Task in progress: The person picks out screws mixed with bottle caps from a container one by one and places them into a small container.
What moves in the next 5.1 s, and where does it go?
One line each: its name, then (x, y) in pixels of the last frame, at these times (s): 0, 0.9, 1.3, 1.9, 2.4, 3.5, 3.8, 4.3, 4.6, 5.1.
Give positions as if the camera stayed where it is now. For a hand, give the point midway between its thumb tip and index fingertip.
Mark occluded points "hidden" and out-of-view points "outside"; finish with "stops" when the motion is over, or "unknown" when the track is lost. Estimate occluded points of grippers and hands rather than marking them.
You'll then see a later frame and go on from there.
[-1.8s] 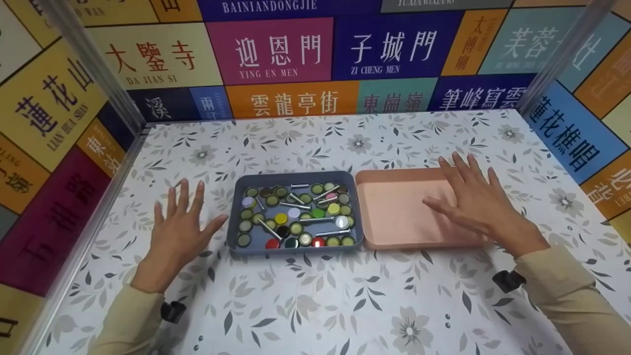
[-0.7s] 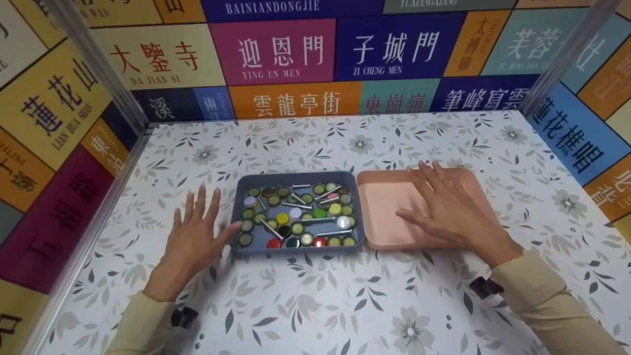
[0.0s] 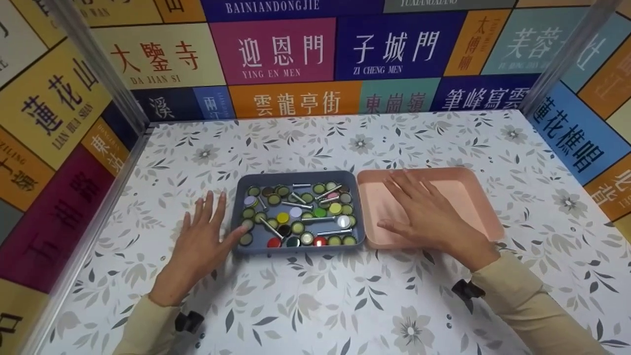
long silver screw: (334, 233) (334, 233) (334, 233) (334, 233) (334, 233) (332, 233) (332, 232) (333, 231) (333, 227) (337, 218)
left hand: (241, 205) (252, 211) (255, 213) (258, 218) (255, 222) stops
right hand: (389, 195) (366, 207) (356, 212) (351, 223) (350, 224) (350, 222) (348, 222) (351, 219) (354, 217) (357, 210)

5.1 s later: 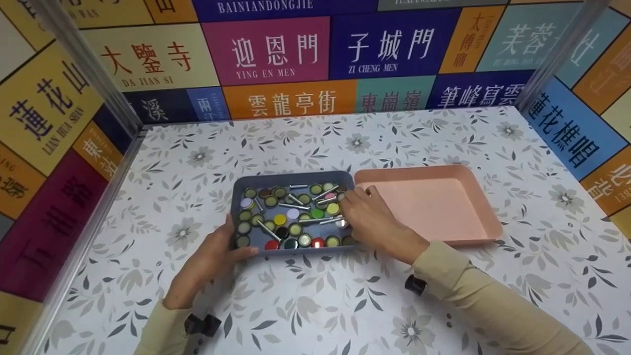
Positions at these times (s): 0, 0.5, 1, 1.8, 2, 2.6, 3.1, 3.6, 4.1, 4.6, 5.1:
long silver screw: (334, 219) (342, 211) (354, 200) (370, 185) (373, 184) (377, 181) (375, 184) (375, 185) (377, 189) stops
right hand: (355, 210) (366, 203) (378, 195) (390, 180) (392, 177) (397, 176) (391, 178) (395, 179) (396, 184) stops

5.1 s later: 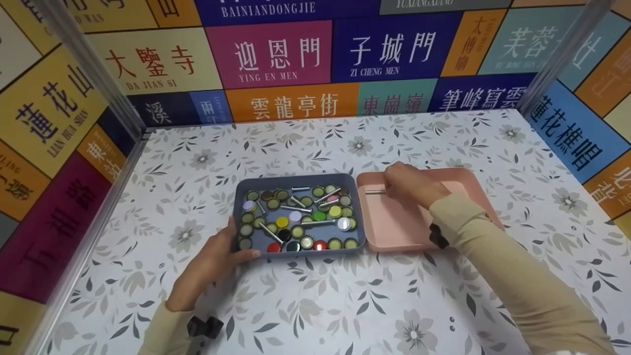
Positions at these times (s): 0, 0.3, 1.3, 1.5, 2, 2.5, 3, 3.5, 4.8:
right hand: (396, 187) (401, 186) (392, 185) (390, 185) (384, 185) (375, 190) (363, 190) (350, 200) (336, 216)

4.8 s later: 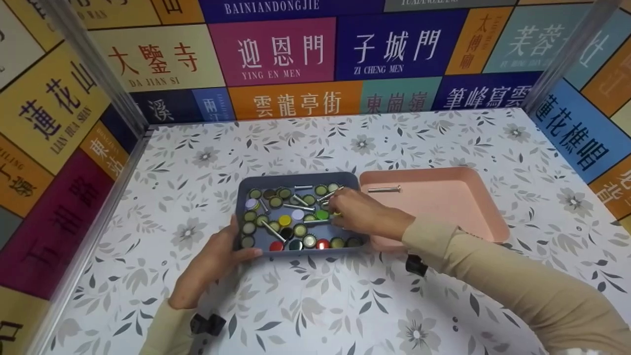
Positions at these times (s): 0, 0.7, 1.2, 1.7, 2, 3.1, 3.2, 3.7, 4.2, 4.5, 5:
long silver screw: (320, 222) (322, 220) (321, 221) (321, 221) (323, 221) (338, 204) (339, 203) (350, 198) (365, 193) (371, 189) (379, 187)
right hand: (339, 215) (341, 220) (340, 218) (341, 217) (343, 214) (355, 198) (359, 196) (371, 194) (386, 189) (391, 185) (400, 184)

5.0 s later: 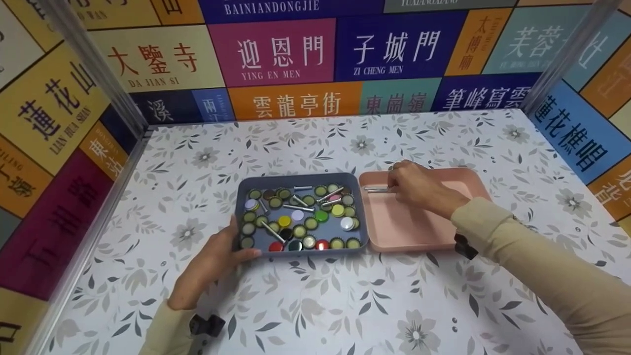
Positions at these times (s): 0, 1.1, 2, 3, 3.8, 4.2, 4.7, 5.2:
right hand: (400, 185) (396, 191) (399, 191) (394, 188) (370, 183) (366, 182) (358, 182) (349, 191)

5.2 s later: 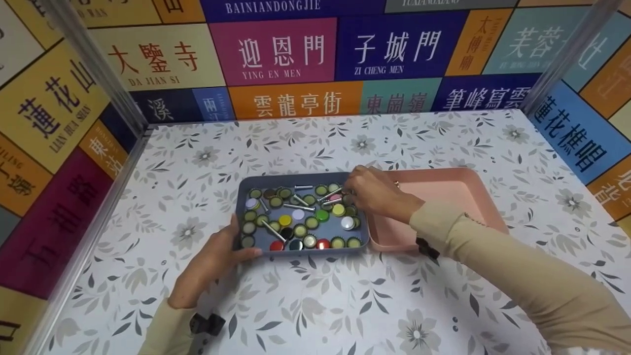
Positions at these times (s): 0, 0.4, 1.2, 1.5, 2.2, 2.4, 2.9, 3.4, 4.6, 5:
silver screw: (332, 201) (332, 201) (332, 202) (332, 202) (331, 204) (332, 204) (336, 199) (340, 194) (371, 176) (377, 182)
right hand: (350, 191) (348, 194) (345, 197) (342, 197) (344, 198) (344, 197) (346, 195) (351, 191) (379, 170) (389, 175)

